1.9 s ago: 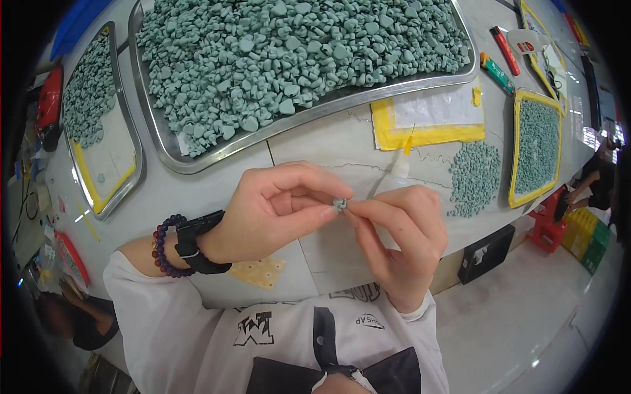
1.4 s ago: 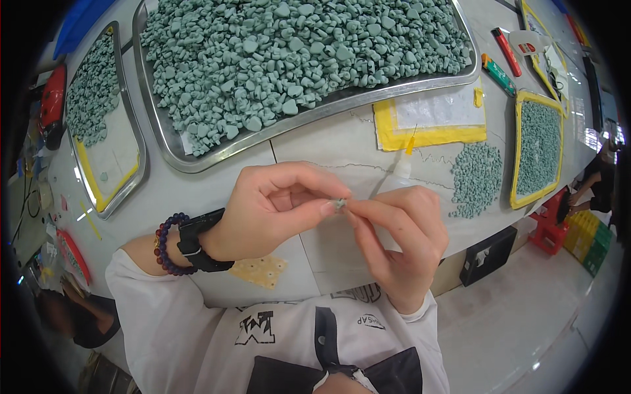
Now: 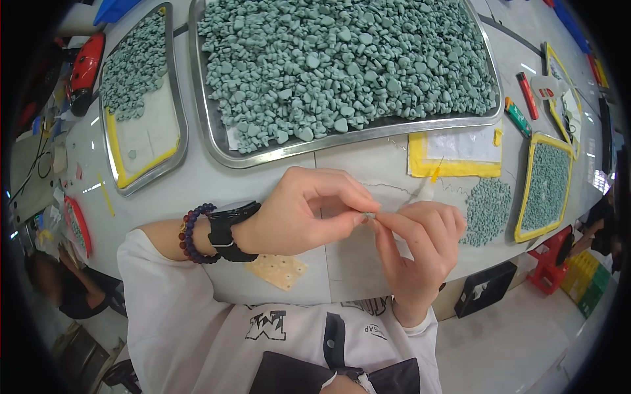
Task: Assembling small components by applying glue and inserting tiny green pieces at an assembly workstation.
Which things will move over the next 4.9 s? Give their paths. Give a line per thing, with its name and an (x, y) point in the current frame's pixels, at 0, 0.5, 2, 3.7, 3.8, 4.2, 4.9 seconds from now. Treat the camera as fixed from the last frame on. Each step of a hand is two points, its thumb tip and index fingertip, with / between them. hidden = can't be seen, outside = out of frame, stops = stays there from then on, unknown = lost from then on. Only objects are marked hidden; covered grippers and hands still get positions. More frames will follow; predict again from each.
glue bottle with yellow nozzle: (424, 194) (410, 216) (432, 285) hidden hidden (421, 280) (443, 226)
small green plastic component: hidden hidden (367, 207) (368, 212) (367, 210) (367, 212) (346, 201)
left hand: (349, 228)/(366, 217) (233, 131)/(242, 117) (354, 215)/(376, 197) (357, 226)/(377, 201) (357, 225)/(377, 200) (355, 226)/(373, 202) (337, 215)/(351, 192)
right hand: (377, 231)/(387, 222) (396, 233)/(415, 201) (421, 339)/(415, 253) unknown

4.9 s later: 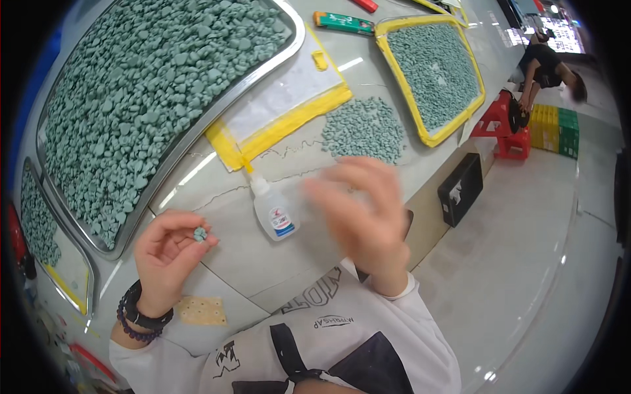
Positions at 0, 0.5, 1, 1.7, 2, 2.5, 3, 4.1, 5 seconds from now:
small green plastic component: (200, 233) (192, 237) (199, 237) (197, 245) (197, 248) (198, 248) (204, 250) (243, 247) (219, 239)
left hand: (202, 250)/(197, 223) (192, 246)/(190, 223) (194, 248)/(191, 221) (197, 253)/(193, 234) (195, 256)/(190, 238) (194, 257)/(190, 241) (200, 262)/(197, 247) (233, 262)/(239, 242) (216, 255)/(215, 235)
right hand: (330, 189)/(322, 184) (410, 156)/(414, 150) (235, 252)/(233, 244) (216, 254)/(219, 246) (217, 255)/(220, 248) (217, 256)/(219, 249) (231, 265)/(221, 252) (259, 250)/(248, 248) (240, 240)/(228, 234)

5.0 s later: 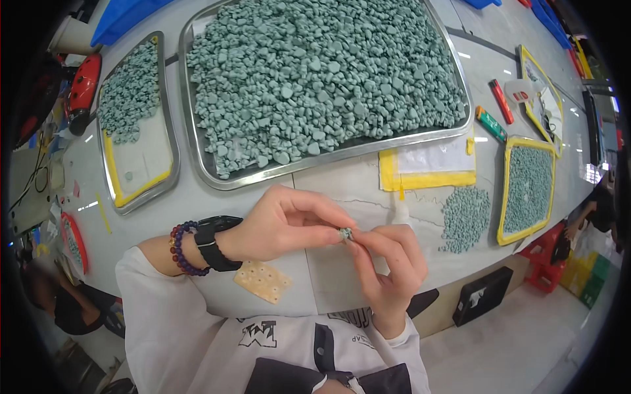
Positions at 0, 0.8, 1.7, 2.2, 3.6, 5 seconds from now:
small green plastic component: (345, 233) (319, 234) hidden hidden (332, 235) (332, 248)
left hand: (331, 243)/(347, 228) (302, 239)/(311, 227) (334, 204)/(351, 197) (389, 201)/(391, 197) (318, 236)/(329, 227) (316, 256)/(329, 245)
right hand: (357, 243)/(362, 234) (343, 261)/(350, 247) (304, 292)/(308, 251) (301, 264)/(289, 222) (353, 269)/(362, 260) (340, 261)/(344, 251)

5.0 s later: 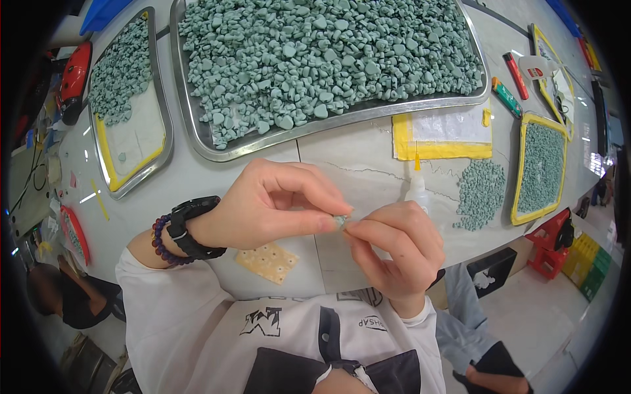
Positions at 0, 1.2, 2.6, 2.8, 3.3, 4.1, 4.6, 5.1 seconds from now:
glue bottle with yellow nozzle: (418, 194) (418, 194) (418, 194) (418, 194) (418, 194) (412, 281) (389, 259) (422, 271)
small green plastic component: (341, 221) (344, 222) (345, 223) (347, 234) hidden hidden hidden hidden
small green plastic component: hidden hidden hidden hidden hidden (364, 240) (355, 222) (357, 200)
left hand: (324, 231)/(338, 217) (326, 228)/(345, 213) (326, 234)/(342, 217) (327, 241)/(342, 227) (149, 117)/(150, 94) (347, 249)/(363, 230) (339, 226)/(352, 210) (340, 209)/(363, 182)
right hand: (350, 236)/(355, 224) (351, 230)/(361, 218) (354, 233)/(362, 220) (352, 237)/(358, 231) (428, 240)/(463, 211) (349, 258)/(410, 255) (351, 235)/(378, 239) (412, 301)/(398, 234)

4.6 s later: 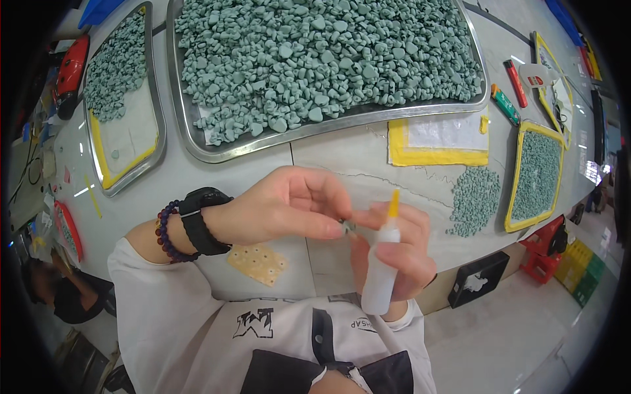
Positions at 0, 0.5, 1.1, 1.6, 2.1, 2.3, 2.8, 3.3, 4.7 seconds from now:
glue bottle with yellow nozzle: (382, 268) (413, 284) (418, 282) (417, 280) (416, 279) (417, 278) (419, 280) (428, 289) (403, 200)
small green plastic component: (348, 228) (351, 206) (351, 207) (351, 211) (351, 212) (350, 213) (350, 212) (351, 211) (335, 204)
left hand: (331, 231)/(346, 216) (333, 215)/(357, 187) (336, 223)/(359, 199) (337, 225)/(360, 200) (338, 227)/(361, 201) (338, 229)/(360, 203) (336, 227)/(358, 200) (337, 223)/(357, 200) (326, 213)/(341, 191)
right hand: (344, 241)/(371, 247) (404, 309)/(391, 242) (411, 298)/(392, 241) unknown

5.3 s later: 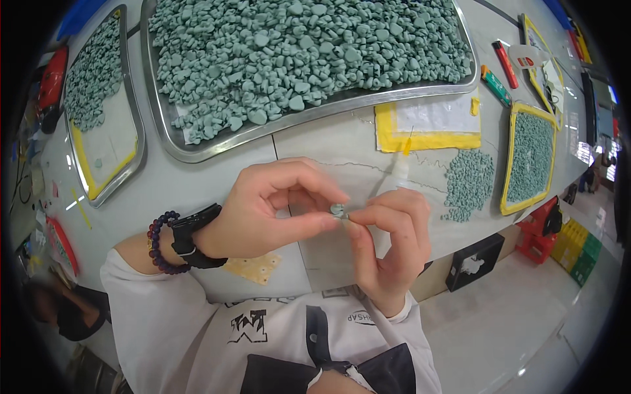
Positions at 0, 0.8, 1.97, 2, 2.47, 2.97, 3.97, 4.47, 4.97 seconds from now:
small green plastic component: (337, 210) (344, 228) (341, 222) (341, 222) (336, 207) (341, 196) (335, 197) (329, 207) (330, 209)
left hand: (324, 224)/(337, 196) (327, 242)/(346, 225) unknown
right hand: (347, 226)/(358, 216) (343, 231)/(363, 223) (347, 231)/(358, 219) (347, 231)/(358, 218) (375, 266)/(401, 256) unknown

